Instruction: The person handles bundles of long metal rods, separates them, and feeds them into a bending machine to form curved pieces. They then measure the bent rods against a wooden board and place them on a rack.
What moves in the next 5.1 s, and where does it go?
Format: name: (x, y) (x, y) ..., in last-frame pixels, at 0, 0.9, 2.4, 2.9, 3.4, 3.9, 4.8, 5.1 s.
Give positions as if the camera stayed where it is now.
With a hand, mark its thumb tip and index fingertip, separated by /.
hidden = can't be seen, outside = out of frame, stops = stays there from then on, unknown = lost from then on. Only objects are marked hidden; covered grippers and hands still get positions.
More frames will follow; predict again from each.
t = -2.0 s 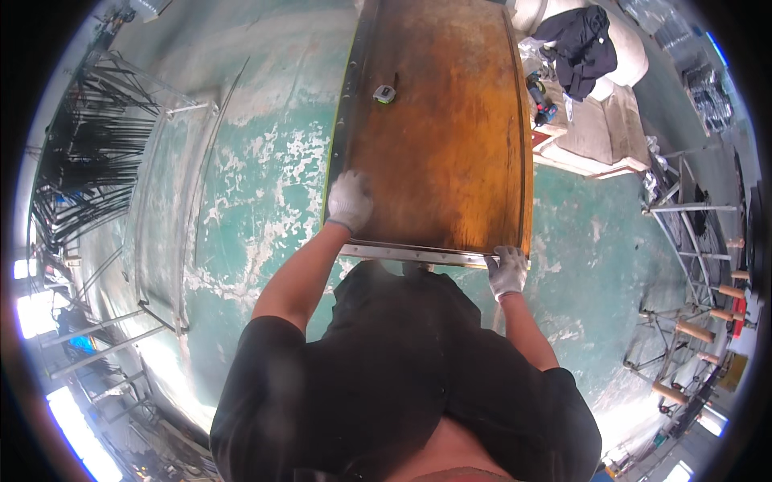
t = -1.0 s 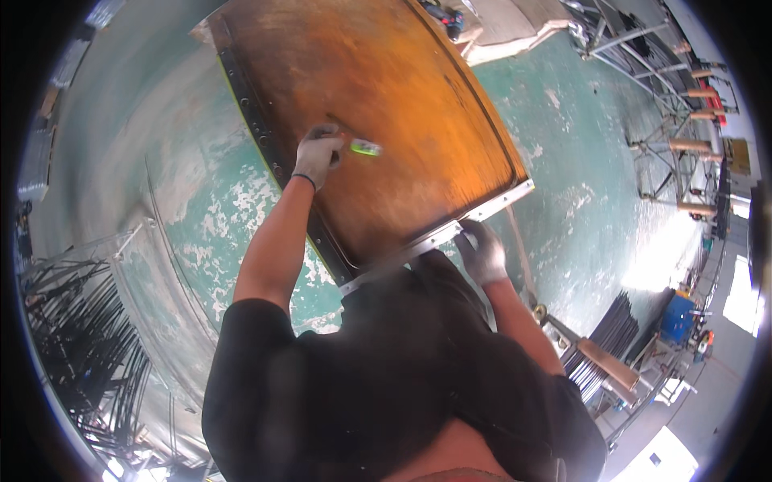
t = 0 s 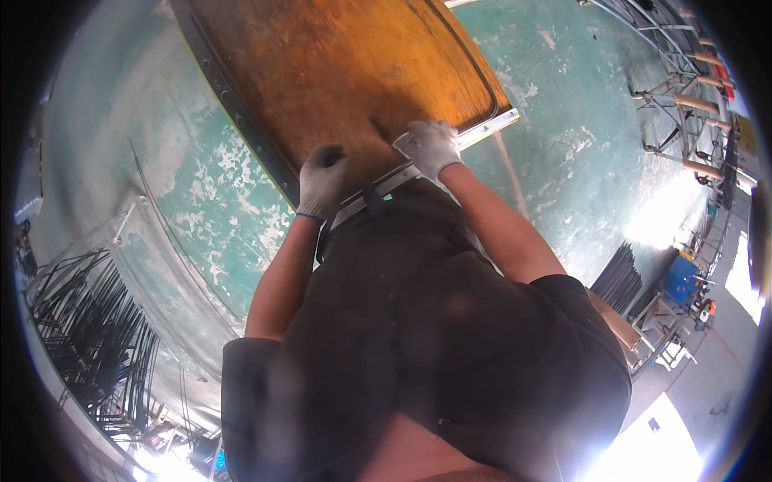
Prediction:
green tape measure: (404, 146) hidden (279, 216) (284, 217) (287, 217) (285, 217) (288, 219) (283, 223)
left hand: (344, 159)/(338, 148) (390, 168)/(376, 135) (283, 214)/(280, 223) (292, 209)/(287, 221) (295, 208)/(289, 218) (296, 207)/(286, 218) (298, 210)/(291, 220) (291, 214)/(286, 224)
right hand: (411, 147)/(410, 133) (366, 146)/(371, 139) (490, 83)/(497, 85) (496, 82)/(505, 85) (499, 80)/(508, 84) (501, 86)/(504, 82) (505, 91)/(504, 83) (493, 95)/(510, 78)

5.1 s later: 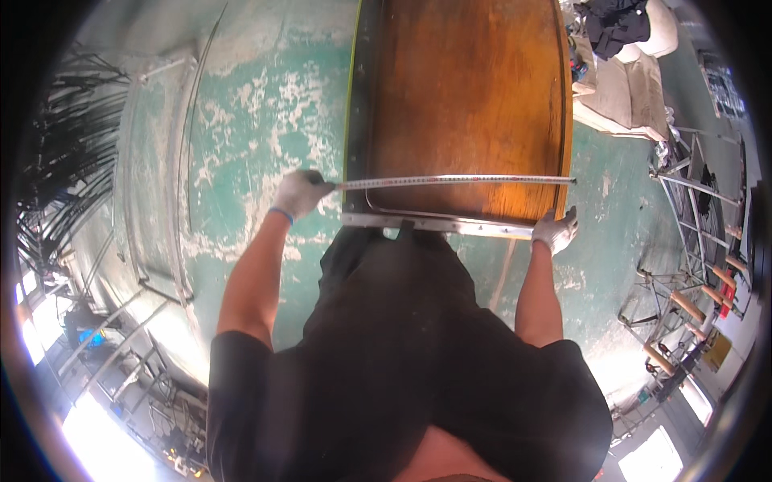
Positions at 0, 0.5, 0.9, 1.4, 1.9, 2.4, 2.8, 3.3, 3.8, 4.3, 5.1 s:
green tape measure: (323, 188) (296, 150) (250, 109) (265, 41) outside outside outside outside outside outside outside
left hand: (332, 186)/(319, 189) (298, 141)/(290, 150) (246, 97)/(245, 108) (266, 18)/(259, 30) outside outside outside outside outside outside outside
right hand: (550, 208)/(571, 205) (433, 190)/(464, 170) (436, 192)/(469, 174) (409, 58)/(425, 68) outside outside outside unknown

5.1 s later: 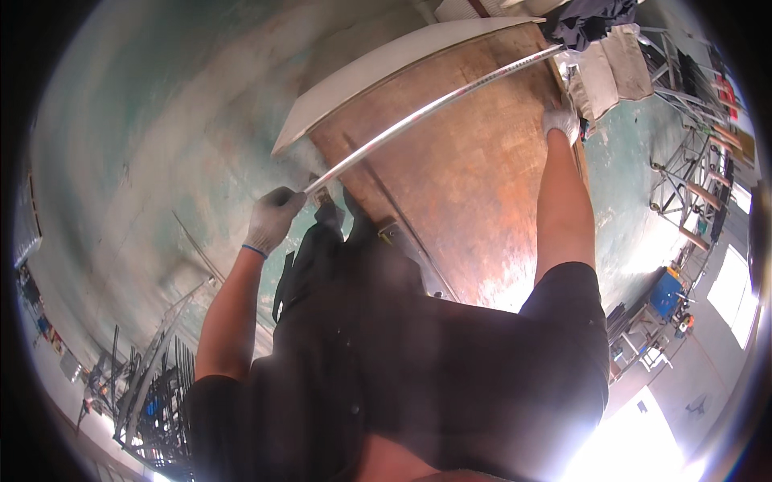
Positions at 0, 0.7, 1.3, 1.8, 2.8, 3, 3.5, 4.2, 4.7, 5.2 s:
green tape measure: (296, 198) (344, 160) (311, 135) (283, 115) stops
U-shaped bent metal rod: (404, 223) (557, 354) (565, 302) (469, 303) (371, 69) (365, 83) (376, 89) (369, 81) (362, 77) (360, 75)
left hand: (300, 195)/(296, 208) (370, 166)/(354, 157) (410, 209)/(431, 187) (346, 121)/(344, 133) (247, 110)/(244, 109) (253, 125)/(252, 125) (263, 131)/(262, 132) (257, 126)/(255, 128) (252, 126)/(250, 129) (251, 129)/(248, 132)
right hand: (548, 98)/(565, 95) (678, 114)/(676, 106) unknown

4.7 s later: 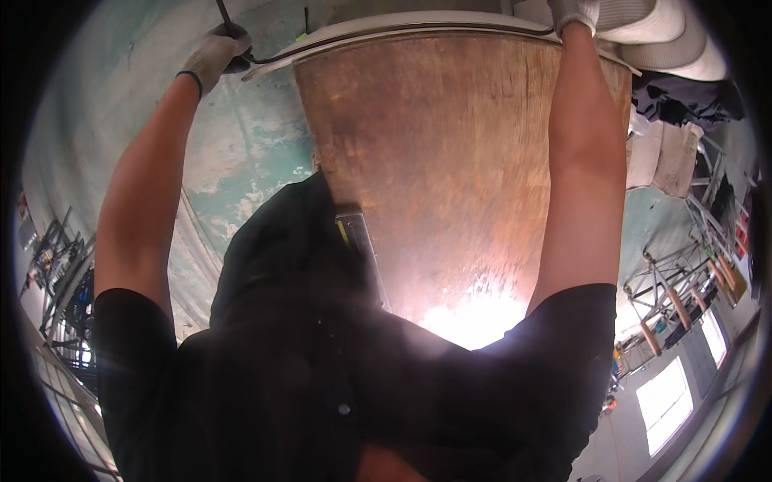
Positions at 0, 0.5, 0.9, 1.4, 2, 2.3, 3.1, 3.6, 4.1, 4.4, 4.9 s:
green tape measure: (302, 35) (302, 35) (302, 35) (302, 35) (302, 35) (302, 35) (264, 51) (189, 97) (459, 181) (458, 193) (458, 193)
U-shaped bent metal rod: (404, 28) (402, 26) (394, 40) (180, 89) (130, 181) (164, 162) (198, 135) (147, 157) (93, 141) (57, 179) (233, 415)
left hand: (249, 36)/(247, 38) (246, 38)/(243, 41) (247, 42)/(245, 42) (60, 154)/(65, 153) (116, 164)/(119, 170) (131, 176)/(136, 180) (158, 154)/(160, 160) (113, 153)/(121, 151) (48, 139)/(49, 164) unknown
right hand: outside outside outside outside (243, 79)/(259, 71) (291, 73)/(306, 66) (277, 58)/(286, 60) (233, 105)/(234, 78) (439, 168)/(491, 180) (329, 235)/(371, 247) (389, 377)/(409, 376)

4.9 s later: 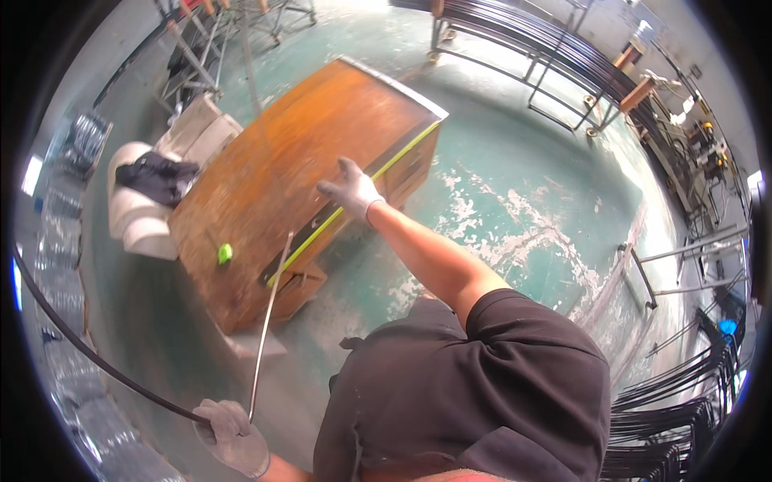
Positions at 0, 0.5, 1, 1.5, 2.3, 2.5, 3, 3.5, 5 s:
U-shaped bent metal rod: (267, 323) (462, 157) (561, 104) (582, 80) (582, 74) (582, 74) (580, 77) hidden hidden
bundle of bent metal rods: (552, 118) (552, 118) (552, 118) (552, 118) (552, 118) (552, 118) (552, 118) (555, 112) (652, 177)
left hand: (220, 413)/(227, 423) (337, 135)/(338, 153) (490, 30)/(489, 40) (542, 33)/(541, 39) (553, 40)/(550, 43) (547, 37)/(544, 40) (549, 36)/(543, 36) (557, 41)/(556, 40) (647, 101)/(645, 103)
right hand: (321, 186)/(345, 158) (570, 78)/(554, 81) (630, 122)/(622, 126) (645, 113)/(638, 115) (630, 88)/(624, 90) (625, 84)/(620, 85) (614, 79)/(616, 83) (615, 76)/(615, 78) (670, 91)/(671, 93)

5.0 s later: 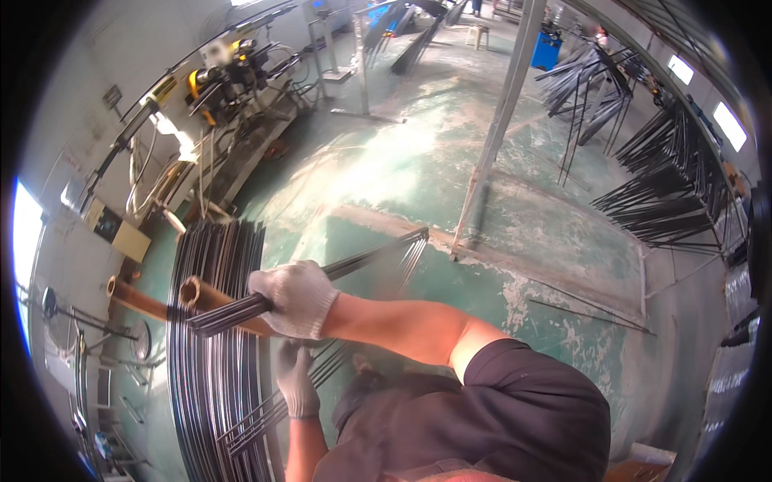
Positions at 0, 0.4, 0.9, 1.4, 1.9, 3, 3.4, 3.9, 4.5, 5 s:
bundle of bent metal rods: (408, 265) (406, 226) (400, 170) (392, 132) (434, 82) (416, 46) (430, 33) (421, 21) hidden hidden
left hand: (302, 346)/(295, 338) (353, 168)/(357, 173) (349, 104)/(347, 109) (319, 44)/(321, 50) (281, 48)/(287, 50) (306, 60)/(308, 61) (308, 73)/(310, 73) (324, 74)/(324, 74) (326, 103)/(325, 107) (324, 147)/(324, 153)
right hand: (260, 302)/(267, 296) (240, 183)/(249, 175) (345, 113)/(349, 81) (385, 76)/(380, 73) (422, 33)/(419, 30) (372, 11)/(372, 8) (385, 5)/(388, 6) (382, 10)/(385, 10) (324, 32)/(324, 34) (331, 114)/(333, 114)

